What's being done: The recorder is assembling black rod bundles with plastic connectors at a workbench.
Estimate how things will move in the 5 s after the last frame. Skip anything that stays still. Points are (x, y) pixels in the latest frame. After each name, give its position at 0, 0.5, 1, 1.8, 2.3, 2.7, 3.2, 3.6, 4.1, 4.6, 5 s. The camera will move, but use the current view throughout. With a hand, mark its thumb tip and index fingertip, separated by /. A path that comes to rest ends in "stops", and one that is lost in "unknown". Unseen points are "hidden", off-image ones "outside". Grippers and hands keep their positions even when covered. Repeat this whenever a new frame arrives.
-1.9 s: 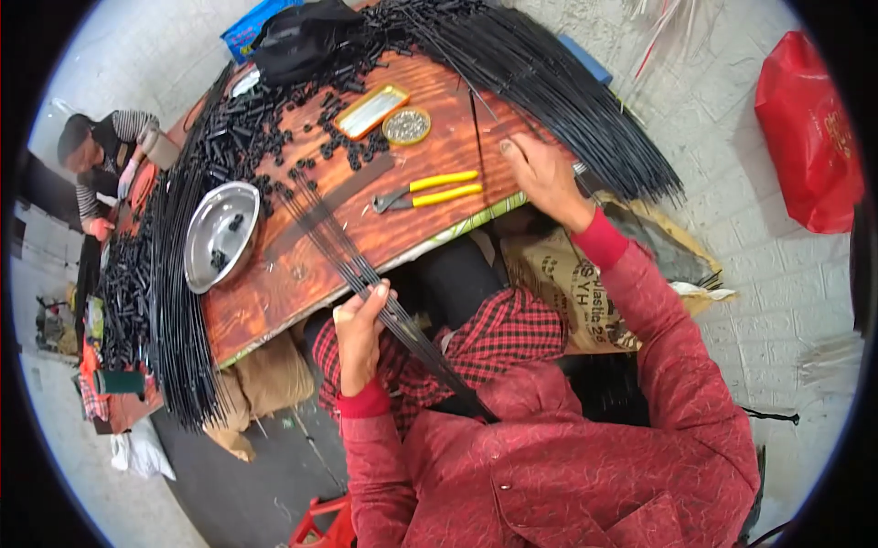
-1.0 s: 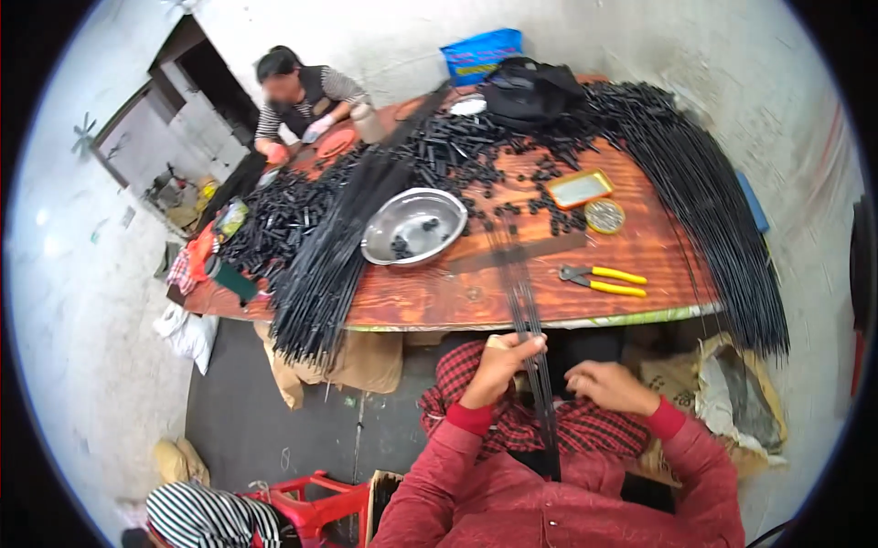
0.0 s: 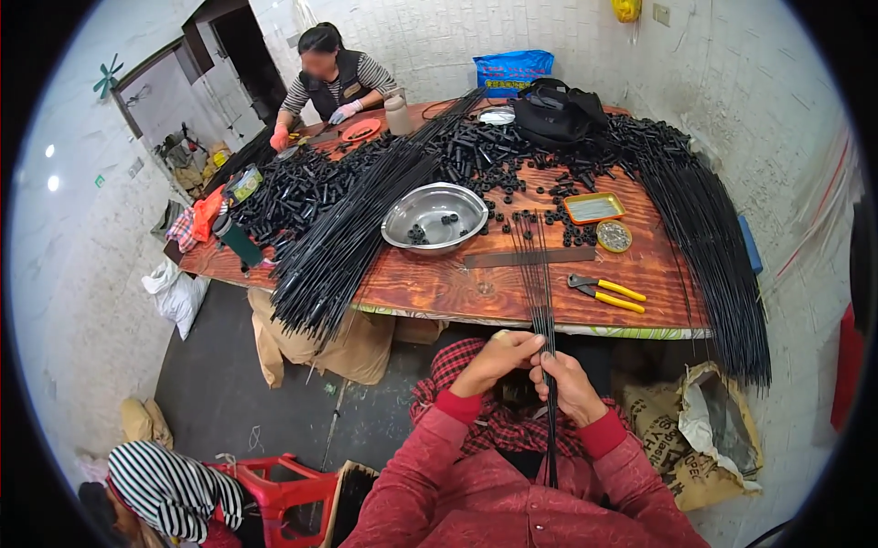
bundle of black umbrella ribs: (545, 342) (538, 346) (556, 360) (559, 353) (567, 354) (571, 361) (601, 353) (594, 302) (504, 309) (494, 313) (513, 328)
left hand: (538, 337)/(545, 342) (538, 334)/(543, 302) (561, 361)/(576, 344) (544, 373)/(550, 370) (551, 393)/(554, 394) (544, 388)/(552, 377) (534, 385)/(541, 382) (517, 269)/(537, 262) (510, 255)/(524, 247) (520, 261)/(536, 250) (512, 301)/(543, 283)
right hand: (546, 353)/(535, 362) (543, 360)/(529, 373) (564, 368)/(544, 383) (562, 354)/(550, 369) (568, 352)/(554, 368) (572, 356)/(558, 376) (603, 348)/(587, 370) (600, 313)/(580, 333) (525, 310)/(511, 326) (509, 320)/(510, 334) (514, 342)/(514, 350)

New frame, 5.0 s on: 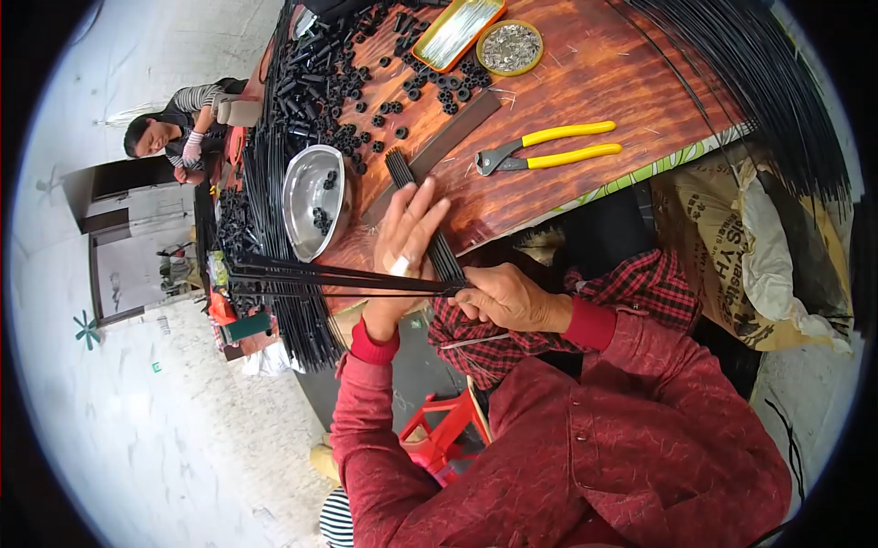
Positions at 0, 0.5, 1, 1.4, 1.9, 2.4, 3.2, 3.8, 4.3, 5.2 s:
bundle of black umbrella ribs: (446, 281) (450, 262) (456, 247) (460, 235) (466, 231) (473, 237) (453, 249) (405, 246) (403, 253) (410, 261)
left hand: (431, 240)/(445, 199) (472, 298)/(470, 239) (486, 259)/(482, 211) (482, 255)/(471, 201) (483, 251)/(473, 202) (480, 248)/(471, 202) (477, 251)/(463, 204) (402, 292)/(378, 244) (391, 287)/(382, 257) (382, 281)/(369, 247)
right hand: (457, 296)/(467, 299) (461, 281)/(467, 277) (475, 263)/(478, 267) (479, 252)/(483, 259) (484, 241)/(484, 232) (515, 269)/(514, 237) (445, 284)/(436, 259) (434, 268)/(449, 241) (436, 279)/(429, 248) (441, 273)/(446, 249)

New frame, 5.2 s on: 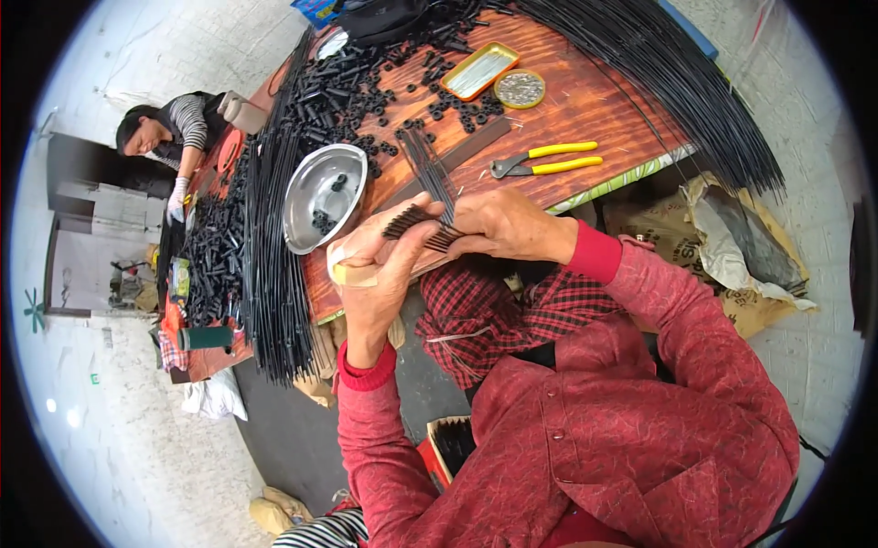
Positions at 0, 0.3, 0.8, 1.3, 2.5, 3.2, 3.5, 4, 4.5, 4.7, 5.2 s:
bundle of black umbrella ribs: (436, 230) (443, 234) (443, 241) (440, 238) (441, 213) (429, 222) (429, 234) (434, 242) stops
thin silver wire: hidden hidden hidden hidden hidden (438, 86) (419, 165) (431, 186) (425, 190) (433, 192) (439, 193)
left hand: (423, 230)/(416, 197) (404, 221)/(399, 195) (413, 229)/(407, 203) (417, 228)/(414, 205) (416, 225)/(413, 205) (417, 216)/(415, 193) (423, 213)/(420, 186) (428, 218)/(424, 194) (435, 221)/(432, 200) (439, 220)/(436, 199) (450, 218)/(442, 203)
right hand: (454, 254)/(457, 236) (468, 251)/(467, 240) (467, 253)/(461, 241) (468, 254)/(461, 240) (474, 85)/(473, 81) (448, 83)/(440, 82) (471, 154)/(428, 150) (485, 171)/(441, 173) (483, 171)/(436, 176) (486, 172)/(444, 177) (487, 175)/(448, 179)

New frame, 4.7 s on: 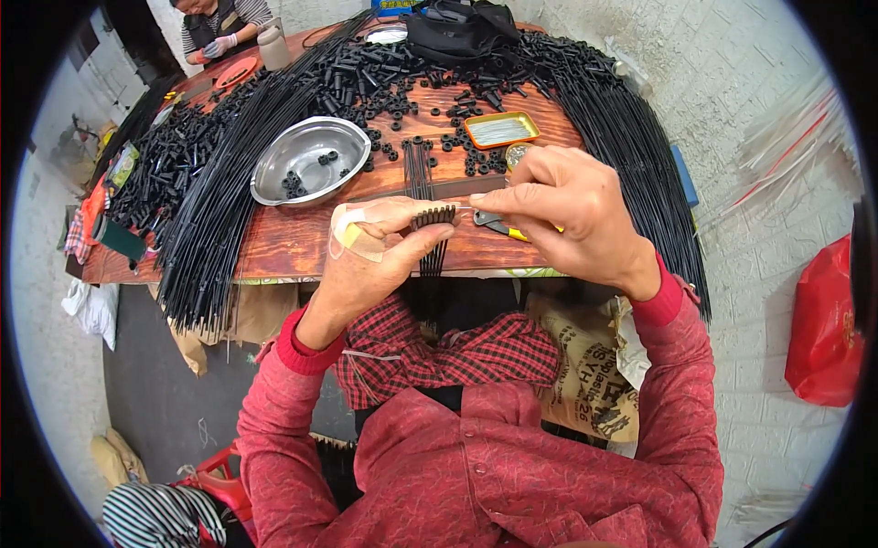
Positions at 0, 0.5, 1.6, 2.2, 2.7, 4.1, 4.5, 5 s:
bundle of black umbrella ribs: (432, 253) (437, 251) (437, 255) (436, 256) (448, 250) (429, 210) (428, 253) (432, 262)
thin silver wire: (462, 207) (465, 210) (444, 212) (433, 212) (432, 211) (396, 266) (392, 321) (414, 344)
left hand: (443, 234)/(447, 215) (456, 236)/(453, 220) (449, 243)/(447, 215) (445, 250)/(441, 227) (452, 242)/(451, 240) (443, 264)/(454, 220) (451, 264)/(452, 211) (450, 276)/(451, 219)
right hand: (512, 213)/(483, 199) (510, 216)/(483, 202) (477, 218)/(460, 204) (481, 219)/(450, 198) (457, 222)/(444, 193) (425, 263)/(413, 238) (449, 250)/(434, 203) (497, 138)/(496, 133)

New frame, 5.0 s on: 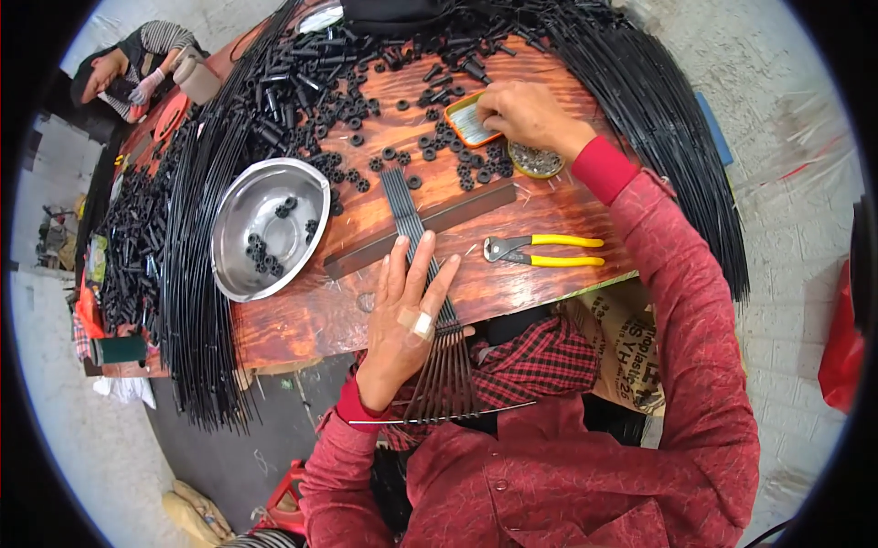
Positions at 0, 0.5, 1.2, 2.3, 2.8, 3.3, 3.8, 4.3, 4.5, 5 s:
bundle of black umbrella ribs: (443, 315) (442, 315) (446, 323) (447, 322) (447, 321) (448, 320) (448, 323) (448, 326) (458, 342) (471, 376)
thin silver wire: (443, 418) (448, 404) (464, 424) (475, 434) (476, 429) (477, 423) (479, 436) (474, 428) (489, 477) (501, 527)
thin silver wire: hidden (474, 104) (400, 164) (400, 167) (396, 165) (389, 167) (386, 167) (379, 170) (382, 182) (394, 188)
right hand: (487, 121)/(485, 115) (483, 103)/(484, 99) (417, 162)/(410, 161) (415, 162)/(410, 158) (412, 163)/(403, 161) (412, 161)/(396, 160) (409, 163)/(393, 160) (406, 164)/(378, 167) (414, 173)/(381, 177) (419, 174)/(394, 175)

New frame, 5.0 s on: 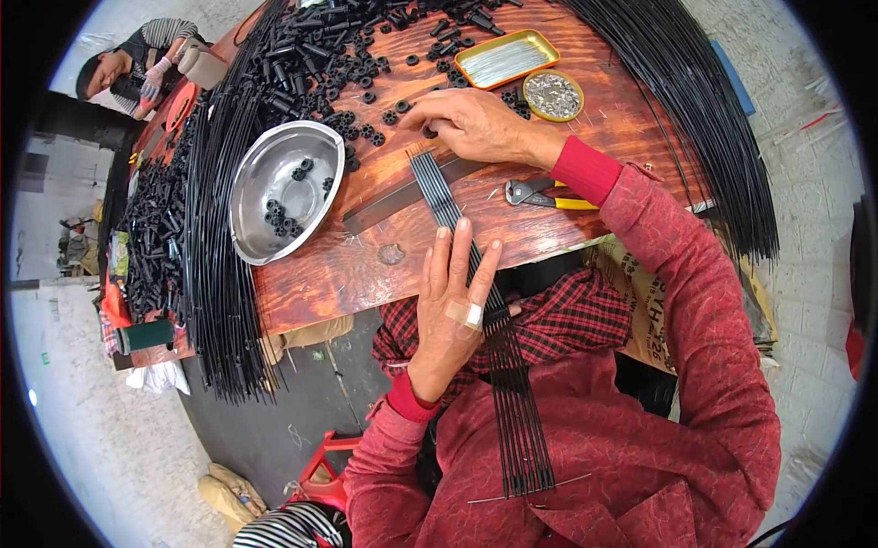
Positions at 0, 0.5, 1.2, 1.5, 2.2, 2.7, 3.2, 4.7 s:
thin silver wire: (410, 137) (409, 156) (406, 154) (412, 111) hidden hidden hidden hidden
thin silver wire: hidden hidden hidden hidden hidden (457, 68) (431, 158) (430, 161)
right hand: (435, 121)/(409, 125) (428, 136)/(402, 147) (426, 134)/(397, 140) (451, 101)/(424, 101) (493, 56)/(492, 55) (466, 59)/(467, 59) (451, 142)/(441, 148) (449, 145)/(439, 149)

